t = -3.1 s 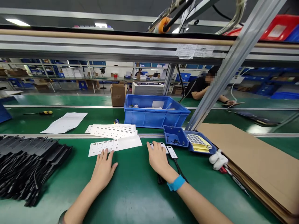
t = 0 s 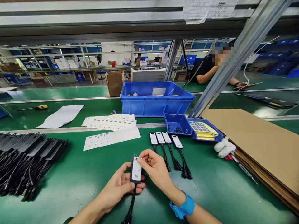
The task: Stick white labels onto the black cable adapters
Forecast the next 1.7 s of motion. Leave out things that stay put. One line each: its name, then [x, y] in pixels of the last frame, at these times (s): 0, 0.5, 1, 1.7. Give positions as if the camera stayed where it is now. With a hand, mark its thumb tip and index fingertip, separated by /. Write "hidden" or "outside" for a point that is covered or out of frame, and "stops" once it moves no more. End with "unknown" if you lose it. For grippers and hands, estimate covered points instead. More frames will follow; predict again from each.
left hand: [140, 183]/[136, 166] [140, 179]/[136, 168] [140, 180]/[137, 168] [130, 164]/[133, 164]
right hand: [137, 158]/[140, 160] [136, 161]/[139, 163] [137, 160]/[139, 163] [126, 186]/[129, 152]

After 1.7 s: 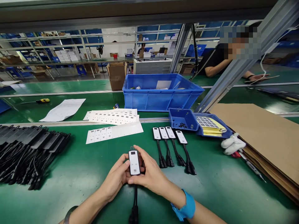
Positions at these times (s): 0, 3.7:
black cable adapter: [135, 164] [166, 145]
white label: [135, 162] [166, 144]
right hand: [128, 180]/[132, 147] [161, 148]/[181, 133]

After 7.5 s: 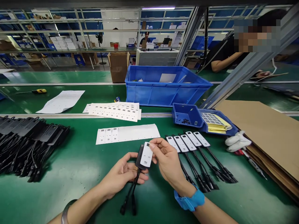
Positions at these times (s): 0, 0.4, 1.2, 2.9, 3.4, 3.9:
black cable adapter: [142, 158] [139, 162] [140, 163] [135, 158] [135, 159] [134, 152]
white label: [147, 154] [146, 155] [140, 162] [135, 157] [134, 159] [134, 151]
left hand: [144, 172]/[142, 158] [145, 169]/[139, 164] [144, 177]/[142, 159] unknown
right hand: [149, 144]/[149, 146] [150, 143]/[149, 146] [142, 151]/[142, 153] [126, 185]/[130, 144] [137, 162]/[131, 145] [131, 164]/[133, 140]

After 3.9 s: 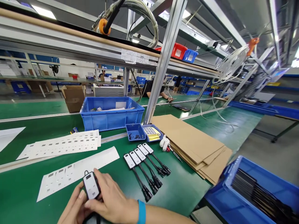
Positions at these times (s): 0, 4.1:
black cable adapter: [92, 186] [147, 147]
white label: [91, 185] [147, 147]
left hand: [85, 186]/[86, 178] [98, 200]/[92, 183]
right hand: [87, 204]/[89, 173] [107, 163]/[108, 164]

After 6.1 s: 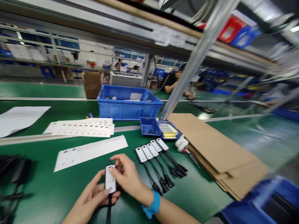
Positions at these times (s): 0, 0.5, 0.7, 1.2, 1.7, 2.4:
black cable adapter: [111, 180] [108, 174] [110, 175] [107, 168] [156, 146] [156, 150]
white label: [110, 179] [108, 174] [110, 174] [107, 167] [156, 145] [156, 150]
right hand: [111, 169]/[111, 161] [98, 209]/[103, 159] [107, 176]/[102, 163] [102, 184]/[106, 154] [160, 150]/[153, 140] [82, 157]/[82, 149]

